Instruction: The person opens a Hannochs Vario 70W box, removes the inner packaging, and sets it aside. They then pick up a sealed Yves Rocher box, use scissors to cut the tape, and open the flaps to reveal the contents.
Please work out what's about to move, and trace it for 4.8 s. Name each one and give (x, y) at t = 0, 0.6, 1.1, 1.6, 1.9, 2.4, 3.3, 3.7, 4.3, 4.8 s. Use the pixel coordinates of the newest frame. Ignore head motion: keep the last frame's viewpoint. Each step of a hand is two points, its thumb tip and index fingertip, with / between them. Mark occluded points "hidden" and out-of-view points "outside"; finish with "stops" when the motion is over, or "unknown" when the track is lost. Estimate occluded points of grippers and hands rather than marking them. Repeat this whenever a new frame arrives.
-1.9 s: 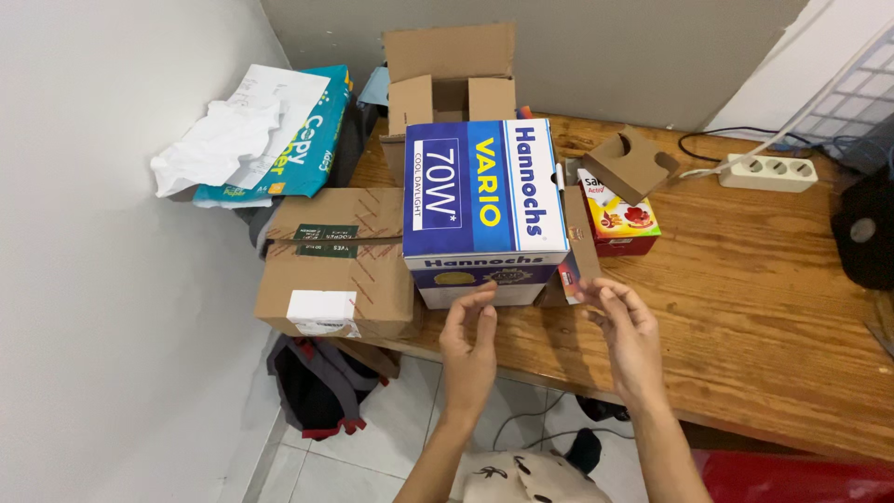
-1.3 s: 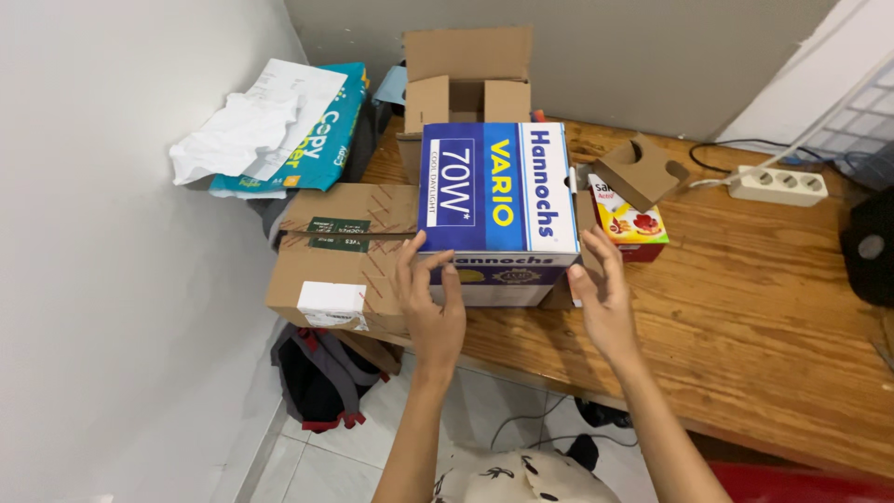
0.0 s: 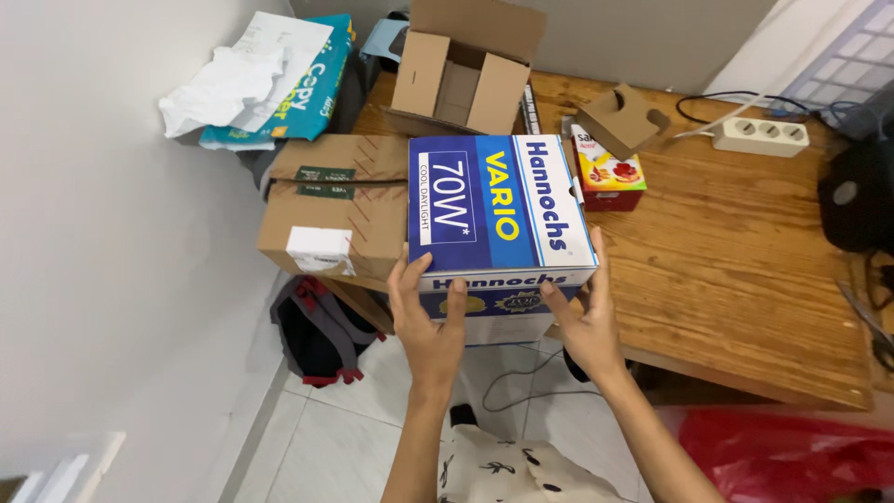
blue and white Hannochs Vario 70W box: (500, 224) (592, 328) (721, 392) outside outside outside (873, 277) (850, 284) (827, 294) (821, 284)
left hand: (461, 281)/(428, 254) (557, 411)/(524, 390) (664, 496)/(638, 472) (838, 423)/(805, 391) (823, 387)/(787, 355) (794, 341)/(762, 317) outside outside/(887, 307) (837, 352)/(823, 313) (829, 361)/(819, 355)
right hand: (544, 286)/(597, 230) (645, 395)/(691, 328) (781, 466)/(847, 403) outside outside outside outside (890, 381)/(865, 376) (854, 374)/(843, 360) (821, 363)/(808, 350)

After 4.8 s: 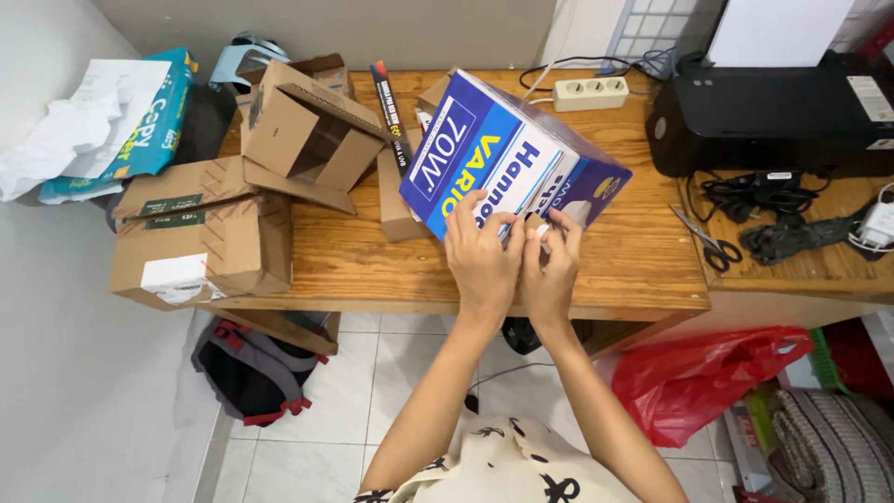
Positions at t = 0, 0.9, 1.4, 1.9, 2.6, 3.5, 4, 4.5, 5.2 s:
blue and white Hannochs Vario 70W box: (508, 165) (528, 181) (535, 185) (549, 211) (559, 196) (542, 203) (535, 207) (600, 172) (603, 220)
left hand: (521, 224)/(510, 220) (435, 193)/(437, 193) (350, 207)/(346, 186) (459, 207)/(442, 172) (489, 208)/(521, 124) (481, 98)/(470, 119) (465, 124)/(461, 129) (567, 221)/(550, 185) (535, 211)/(538, 188)
right hand: (532, 232)/(531, 226) (606, 223)/(596, 231) (636, 221)/(627, 235) (643, 216)/(628, 226) (653, 204)/(640, 219) (577, 286)/(615, 247) (594, 279)/(610, 240) (592, 271)/(632, 236) (716, 287)/(771, 289)

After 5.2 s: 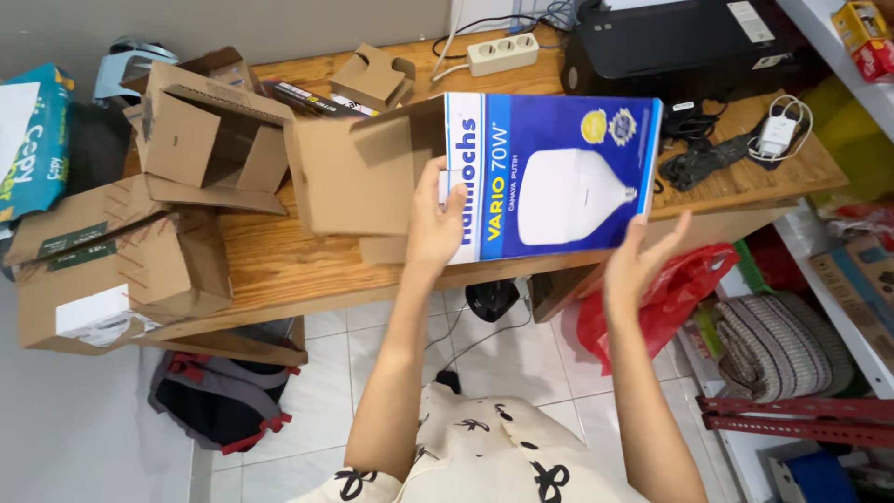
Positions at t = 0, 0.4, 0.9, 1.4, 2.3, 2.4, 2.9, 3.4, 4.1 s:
blue and white Hannochs Vario 70W box: (531, 176) (592, 176) (544, 157) (497, 147) (486, 142) (483, 140) (471, 143) (466, 146) (487, 146)
left hand: (464, 178)/(462, 155) (509, 144)/(517, 119) (481, 79)/(480, 46) (490, 175)/(473, 142) (494, 199)/(489, 194) (492, 190)/(487, 191) (477, 186)/(471, 194) (460, 225)/(451, 198) (440, 253)/(448, 203)
right hand: (642, 220)/(689, 212) (712, 249)/(698, 231) (627, 218)/(638, 208) (542, 214)/(566, 207) (619, 176)/(578, 184) (614, 173)/(590, 176) (533, 212)/(567, 170) (584, 211)/(576, 200) (593, 208)/(588, 190)

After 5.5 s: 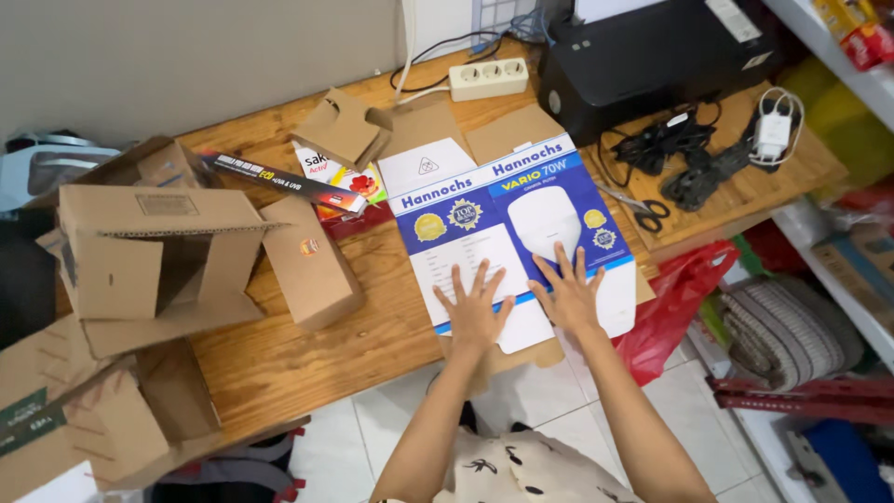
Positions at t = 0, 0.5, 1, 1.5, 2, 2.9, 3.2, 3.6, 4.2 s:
blue and white Hannochs Vario 70W box: (508, 238) (500, 212) (494, 214) (486, 219) (477, 218) (454, 234) stops
small brown carton with round sticker: (310, 260) (310, 260) (310, 260) (310, 260) (310, 260) (310, 260) (276, 276) (291, 278) (283, 297)
left hand: (513, 298)/(503, 269) (508, 290)/(497, 260) (489, 248)/(469, 225) (492, 231)/(475, 209) (460, 243)/(425, 228) (301, 342)/(298, 331) (249, 336)/(227, 326) (270, 330)/(261, 321) (257, 346)/(261, 333)
right hand: (529, 283)/(536, 255) (540, 245)/(544, 218) (547, 208)/(571, 187) (484, 217)/(476, 195) (498, 239)/(491, 213) (376, 298)/(375, 274) (290, 310)/(306, 280) (290, 307)/(310, 286) (304, 327)/(322, 295)

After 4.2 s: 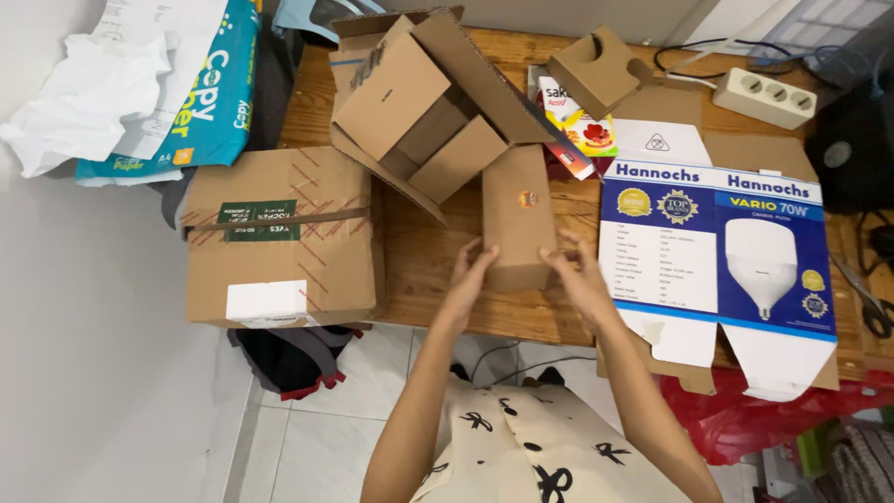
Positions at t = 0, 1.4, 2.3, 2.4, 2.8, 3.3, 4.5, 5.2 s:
open brown cardboard box with blue tape: (426, 109) (434, 107) (531, 96) (528, 97) (547, 103) stops
brown Yves Rocher box with green label: (284, 235) (284, 235) (284, 235) (284, 235) (284, 235) (314, 222) (485, 287) (745, 289)
left hand: (494, 250)/(479, 240) (394, 194)/(397, 184) (487, 175)/(462, 172) (488, 180)/(464, 175) (345, 219)/(329, 208) (213, 274)/(177, 268) (446, 465)/(405, 451) (755, 366)/(727, 322)
right hand: (545, 255)/(560, 234) (548, 133)/(545, 121) (525, 176)/(539, 137) (516, 183)/(521, 148) (470, 189)/(471, 164) (354, 253)/(374, 209) (630, 408)/(637, 338) (875, 387)/outside

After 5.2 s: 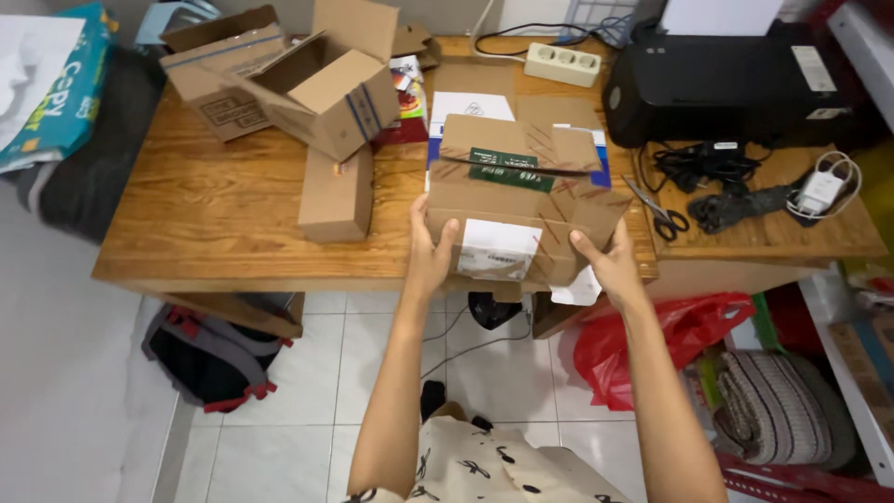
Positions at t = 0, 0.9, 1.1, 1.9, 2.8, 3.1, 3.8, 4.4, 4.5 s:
brown Yves Rocher box with green label: (524, 198) (507, 175) (506, 171) (505, 165) (549, 133) (531, 125) (525, 146) (525, 152) (521, 153)
left hand: (454, 219)/(434, 191) (478, 245)/(484, 204) (482, 251)/(495, 211) (503, 241)/(497, 200) (514, 145)/(519, 105) (429, 106)/(423, 75) (522, 159)/(499, 138) (600, 201)/(565, 190) (595, 202)/(572, 197)
right hand: (574, 234)/(592, 203) (602, 217)/(593, 188) (543, 190)/(539, 170) (505, 111)/(526, 82) (652, 152)/(662, 128) (623, 153)/(645, 112) (574, 198)/(595, 173) (578, 222)/(582, 210) (571, 232)/(574, 215)

